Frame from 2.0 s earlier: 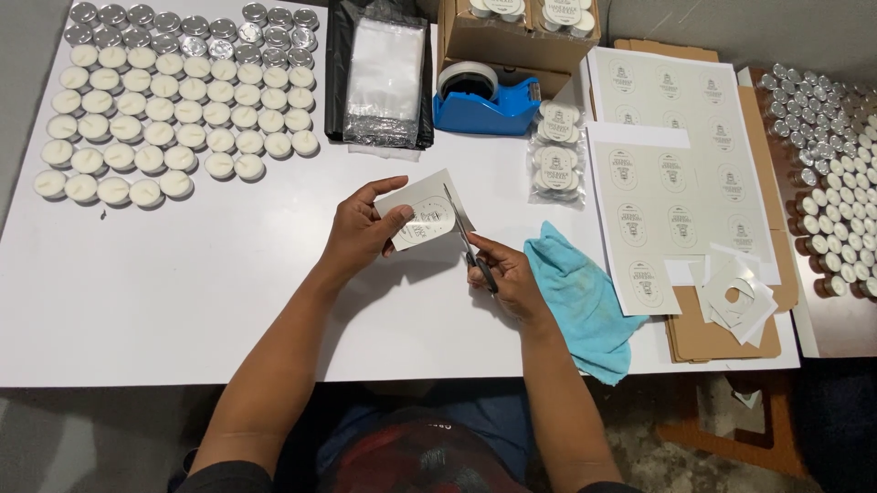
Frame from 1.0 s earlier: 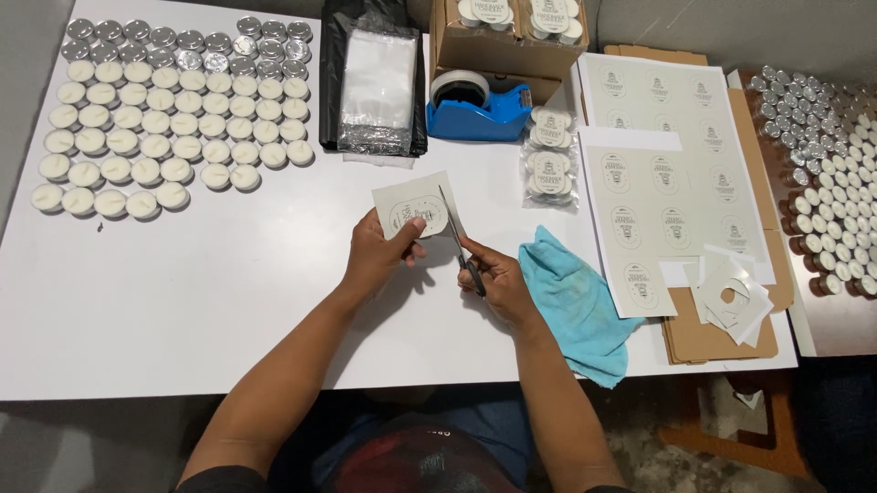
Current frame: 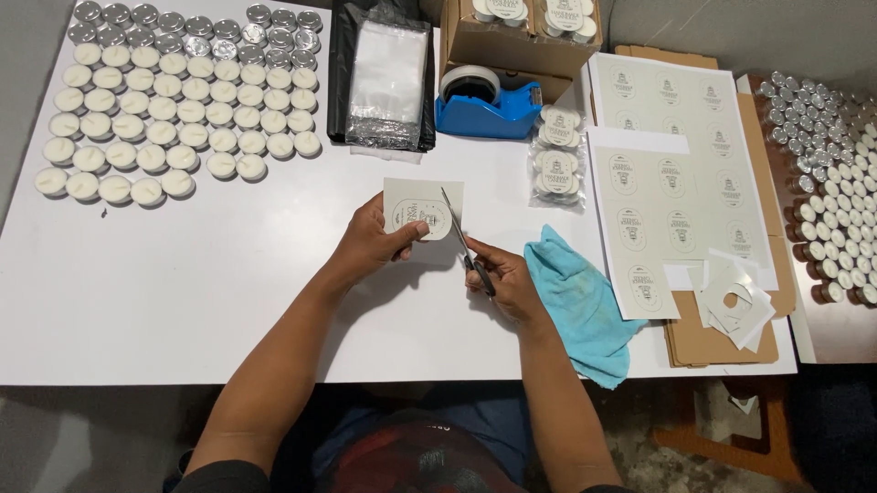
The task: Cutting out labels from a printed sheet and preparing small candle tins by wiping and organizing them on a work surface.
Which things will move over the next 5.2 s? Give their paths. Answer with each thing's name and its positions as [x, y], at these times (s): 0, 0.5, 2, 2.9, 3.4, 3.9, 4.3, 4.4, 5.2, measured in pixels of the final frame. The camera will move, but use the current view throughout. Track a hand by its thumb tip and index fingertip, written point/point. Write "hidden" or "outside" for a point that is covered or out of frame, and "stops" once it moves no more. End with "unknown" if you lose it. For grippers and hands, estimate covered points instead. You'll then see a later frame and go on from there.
left hand: [425, 226]/[413, 215] [421, 223]/[410, 206] [424, 220]/[421, 237] [420, 231]/[415, 239] [424, 236]/[419, 240] [422, 232]/[419, 238] [419, 214]/[419, 228] stops

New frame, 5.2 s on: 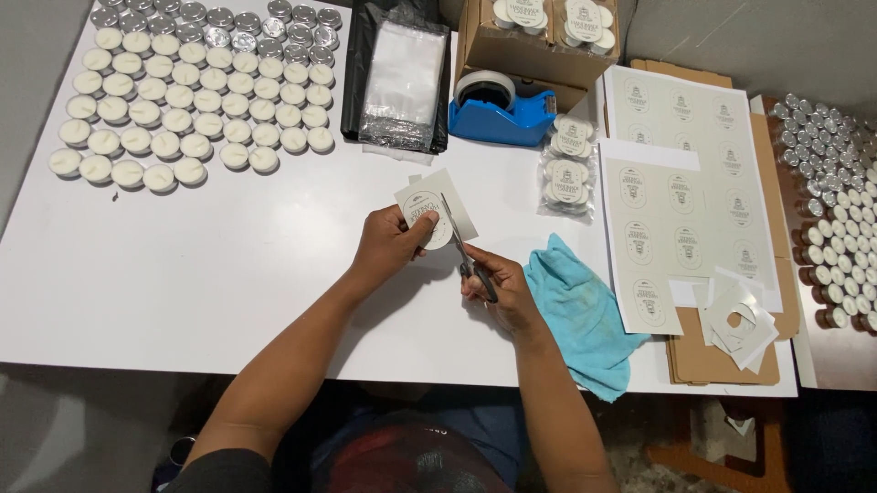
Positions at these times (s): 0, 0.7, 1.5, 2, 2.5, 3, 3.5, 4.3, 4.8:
oval printed label: [428, 219] [427, 221] [433, 226] [433, 226] [433, 225] [439, 234] [441, 234] [439, 239] [433, 241]
paper border of the label: [455, 200] [455, 202] [459, 210] [459, 210] [459, 209] [464, 214] [468, 216] [465, 221] [460, 224]
left hand: [431, 217]/[430, 228] [428, 217]/[428, 225] [436, 226]/[434, 234] [435, 226]/[435, 235] [436, 225]/[437, 232] [443, 234]/[441, 240] [446, 232]/[444, 242] [443, 237]/[445, 244] [437, 242]/[437, 247]

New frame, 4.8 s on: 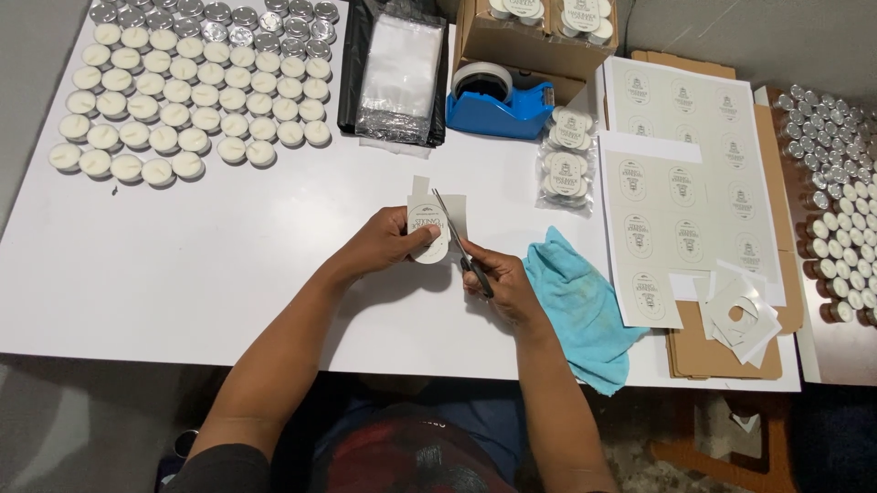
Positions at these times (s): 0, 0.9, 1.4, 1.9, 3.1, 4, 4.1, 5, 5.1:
paper border of the label: [456, 216] [461, 213] [457, 217] [456, 220] [445, 224] [449, 211] [449, 212] [443, 206] [443, 205]

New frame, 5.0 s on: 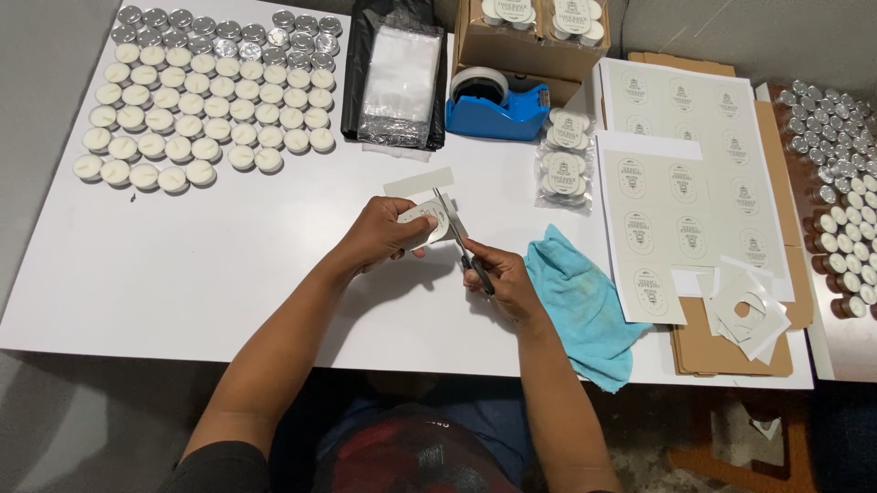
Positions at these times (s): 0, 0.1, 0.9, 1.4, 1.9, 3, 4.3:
paper border of the label: [441, 204] [441, 203] [433, 202] [434, 200] [441, 201] [441, 209] [430, 226]
left hand: [432, 224]/[432, 227] [433, 224]/[433, 227] [428, 229]/[426, 232] [438, 211]/[431, 221] [431, 220]/[425, 225] [429, 224]/[422, 225] [419, 222]/[413, 223]

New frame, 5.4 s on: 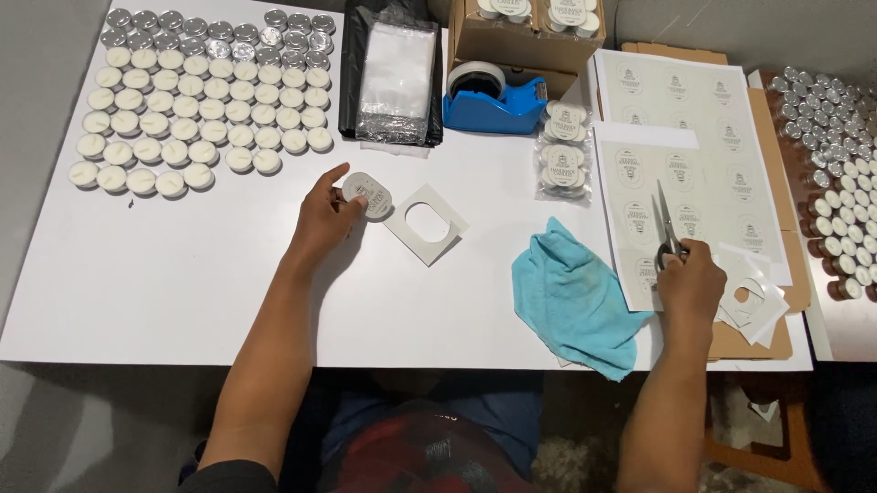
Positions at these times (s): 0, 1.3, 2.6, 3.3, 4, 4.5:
oval printed label: [367, 196] [362, 192] [382, 204] [538, 182] [564, 162] [562, 166]
paper border of the label: [426, 225] [507, 203] [692, 233] stops
left hand: [361, 199]/[347, 168] [351, 196]/[342, 172] [368, 205]/[364, 187] stops
right hand: [678, 259]/[683, 244] [528, 219]/[538, 217] [402, 207]/[402, 207] [554, 189]/[551, 189] [579, 166]/[579, 168] [578, 171]/[581, 174]

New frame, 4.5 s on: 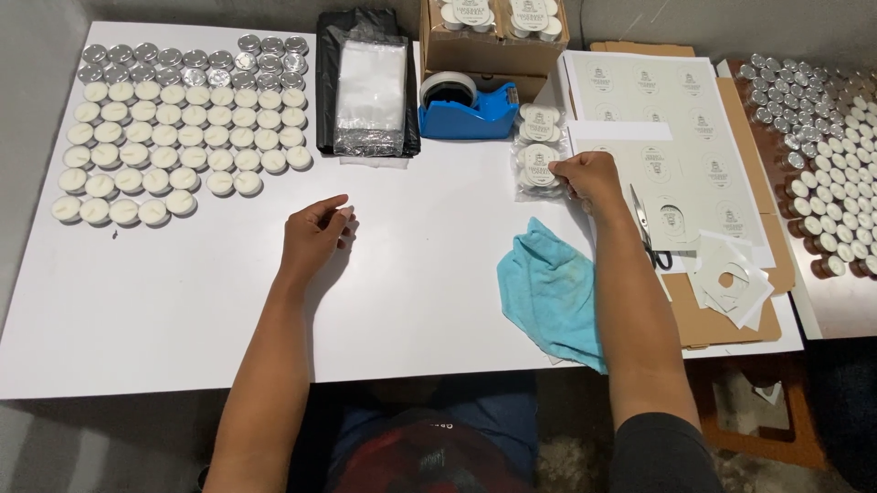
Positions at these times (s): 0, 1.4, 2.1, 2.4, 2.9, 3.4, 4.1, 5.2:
turquoise cloth: [552, 293] [552, 293] [552, 293] [552, 293] [546, 291] [510, 273] [487, 253] [479, 248]
white tealight candle: [180, 203] [180, 203] [175, 202] [178, 204] [248, 205] [387, 213] hidden hidden
left hand: [347, 214]/[346, 200] [264, 209]/[253, 202] [188, 207]/[151, 198] [195, 206]/[167, 203] [256, 212]/[231, 203] [390, 221]/[382, 205] [423, 239]/[425, 225] [419, 247]/[422, 227]
right hand: [555, 170]/[559, 172] [523, 258]/[549, 235] [506, 305]/[521, 291] [502, 300]/[530, 274] [496, 281]/[506, 267] [447, 247]/[449, 236] [416, 254]/[417, 222] [418, 253]/[421, 218]

